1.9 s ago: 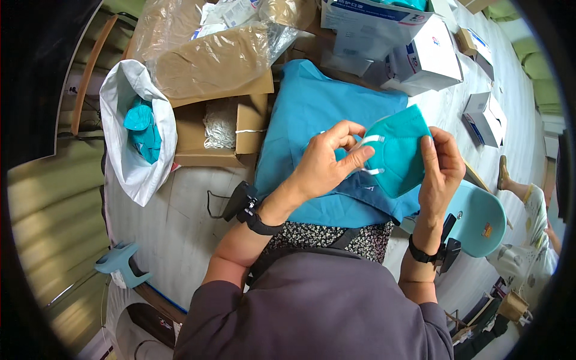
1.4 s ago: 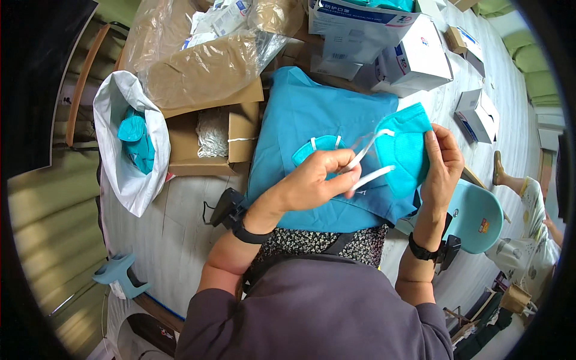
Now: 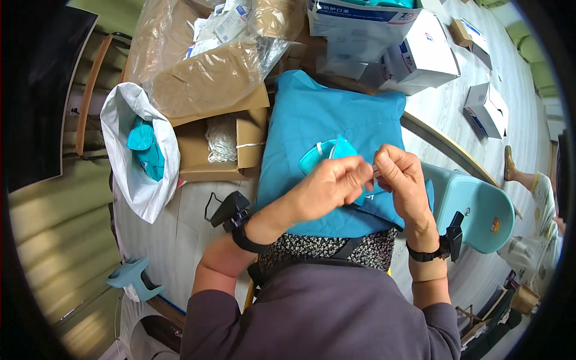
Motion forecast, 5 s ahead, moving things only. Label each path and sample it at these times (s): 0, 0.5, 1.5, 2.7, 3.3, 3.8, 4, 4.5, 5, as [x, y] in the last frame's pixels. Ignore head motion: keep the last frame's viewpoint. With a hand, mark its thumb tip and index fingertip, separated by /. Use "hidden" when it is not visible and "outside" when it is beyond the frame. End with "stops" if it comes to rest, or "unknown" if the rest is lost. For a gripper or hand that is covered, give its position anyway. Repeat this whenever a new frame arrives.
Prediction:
teal folded face mask: [347, 153] [383, 219] [336, 214] [332, 195] [341, 189] [351, 193] [344, 206] [334, 226] [349, 231]
white elastic mask straps: [374, 171] [376, 224] [348, 206] [354, 175] [330, 166] [370, 172] [368, 173] [339, 191] [357, 198]
left hand: [370, 167]/[371, 189] [351, 233]/[340, 243] [321, 201]/[333, 211] [294, 160]/[290, 157] [336, 187]/[329, 153] [342, 190]/[335, 167] [331, 189]/[327, 179] [325, 201]/[321, 204] [346, 197]/[338, 203]
right hand: [375, 157]/[383, 177] [419, 201]/[432, 229] [366, 194]/[390, 210] [384, 152]/[386, 186] [348, 176]/[341, 194] [374, 170]/[374, 165] [360, 179]/[372, 169] [342, 205]/[347, 205] [368, 210]/[371, 229]

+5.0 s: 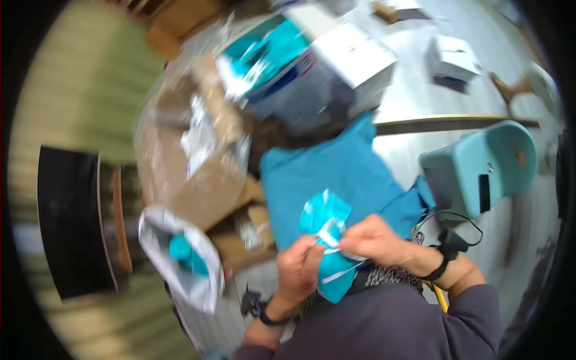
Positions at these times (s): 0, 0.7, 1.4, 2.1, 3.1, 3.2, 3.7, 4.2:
teal folded face mask: [335, 267] [324, 267] [333, 239] [320, 241] [299, 259] [311, 242] [323, 235] [297, 256]
white elastic mask straps: [331, 239] [368, 247] [341, 227] [351, 198] [356, 231] [350, 207] [339, 216] [358, 226]
left hand: [321, 243]/[321, 249] [311, 245]/[311, 262] [332, 247]/[327, 239] [304, 263]/[310, 254] [273, 262]/[272, 265] [285, 247]/[284, 251] [326, 252]/[318, 239] [292, 272]/[290, 254]
right hand: [342, 246]/[356, 258] [384, 242]/[401, 260] [338, 257]/[345, 249] [377, 178]/[365, 181] [377, 207]/[377, 206] [356, 223]/[358, 216] [332, 237]/[332, 230] [352, 214]/[359, 218]

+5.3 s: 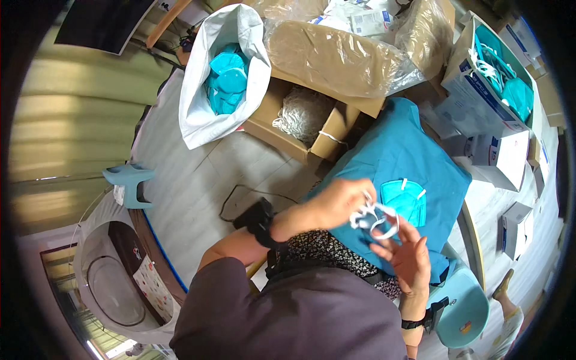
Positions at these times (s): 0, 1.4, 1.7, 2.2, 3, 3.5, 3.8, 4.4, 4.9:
teal folded face mask: [404, 202] [404, 202] [399, 202] [457, 209] [469, 213] [438, 195] [431, 191] [457, 197] [411, 193]
white elastic mask straps: [374, 220] [305, 106] hidden hidden hidden hidden hidden hidden hidden
white elastic mask straps: hidden hidden [410, 192] [432, 187] [433, 201] [427, 195] [435, 225] [457, 228] [401, 226]
left hand: [366, 200]/[372, 198] [284, 100]/[275, 94] [366, 153]/[368, 144] [419, 196]/[430, 165] [428, 208]/[429, 208] [440, 179]/[434, 197] [452, 191]/[445, 224] [445, 229]/[432, 245] [394, 237]/[378, 246]
right hand: [433, 236]/[396, 217] [422, 218]/[432, 209] [416, 216]/[423, 212] [442, 233]/[437, 227] [459, 242]/[457, 242] [426, 218]/[420, 213] [443, 224]/[463, 194] [480, 216]/[472, 211] [413, 236]/[410, 229]

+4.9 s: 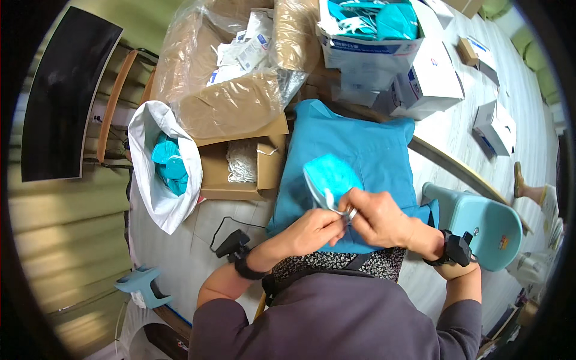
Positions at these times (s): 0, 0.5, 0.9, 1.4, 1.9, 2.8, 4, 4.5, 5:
teal folded face mask: [331, 180] [269, 214] [285, 209] [335, 226] [361, 226] [346, 184] [332, 145] [316, 144] [304, 128]
white elastic mask straps: [342, 211] [332, 221] [321, 232] [358, 244] [365, 236] [348, 186] [334, 192] [330, 169] [315, 158]
left hand: [344, 222]/[337, 237] [295, 242]/[301, 244] [308, 243]/[304, 243] [331, 260]/[323, 257] [327, 255]/[316, 257] [328, 178]/[349, 184] [340, 172]/[349, 184] [317, 148]/[333, 163] [285, 142]/[297, 155]
right hand: [354, 213]/[348, 209] [288, 238]/[303, 227] [320, 235]/[344, 237] [371, 246]/[403, 231] [403, 239]/[435, 223] [360, 179]/[375, 183] [346, 214]/[336, 207] [352, 205]/[336, 195] [520, 83]/[512, 73]

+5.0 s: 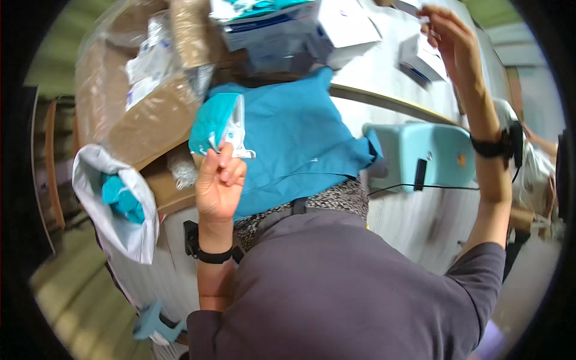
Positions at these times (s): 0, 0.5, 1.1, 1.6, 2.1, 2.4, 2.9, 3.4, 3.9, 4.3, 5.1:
teal folded face mask: [218, 124] [380, 145] [401, 207] [360, 67] [305, 80] [228, 108] [279, 172] [284, 155] [301, 179] [246, 147] [209, 155]
white elastic mask straps: [236, 149] [350, 140] [384, 198] [363, 181] [315, 145] [254, 103] [303, 141] [304, 153] [276, 172] [235, 157] [292, 146]
left hand: [203, 146]/[219, 153] [380, 194]/[381, 181] [378, 232]/[382, 219] [364, 87]/[360, 90] outside [250, 98]/[262, 120] [290, 135]/[296, 139] [279, 142]/[284, 136] [289, 158]/[274, 173] [237, 133]/[245, 148] [213, 134]/[224, 151]
right hand: [438, 19]/[427, 11] [451, 10]/[439, 7] [490, 78]/[481, 76] [452, 59]/[444, 62] [266, 147]/[246, 140] [289, 97]/[276, 78] [282, 125]/[265, 113] [284, 131]/[289, 129] [304, 133]/[304, 148] [292, 138]/[280, 132] [323, 113]/[316, 115]

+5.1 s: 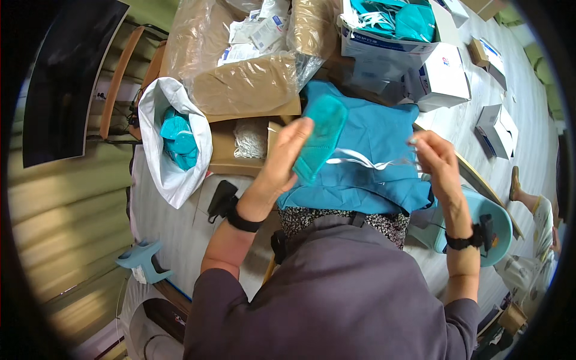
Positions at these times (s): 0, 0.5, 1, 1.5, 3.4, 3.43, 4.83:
teal folded face mask: [320, 137] [367, 129] [361, 143] [342, 151] [163, 160] [163, 160] hidden
white elastic mask straps: [373, 162] [386, 151] [363, 164] [380, 152] [338, 175] [333, 175] hidden
left hand: [314, 121]/[317, 140] [323, 138]/[316, 127] [351, 148]/[345, 144] [331, 140]/[323, 145] [287, 137]/[290, 126] [317, 147]/[321, 133] [385, 12]/outside
right hand: [411, 145]/[403, 144] [384, 120]/[378, 130] [362, 135]/[360, 160] [401, 129]/[405, 144] [341, 163]/[350, 175] [336, 163]/[345, 176] [373, 157]/[380, 135]

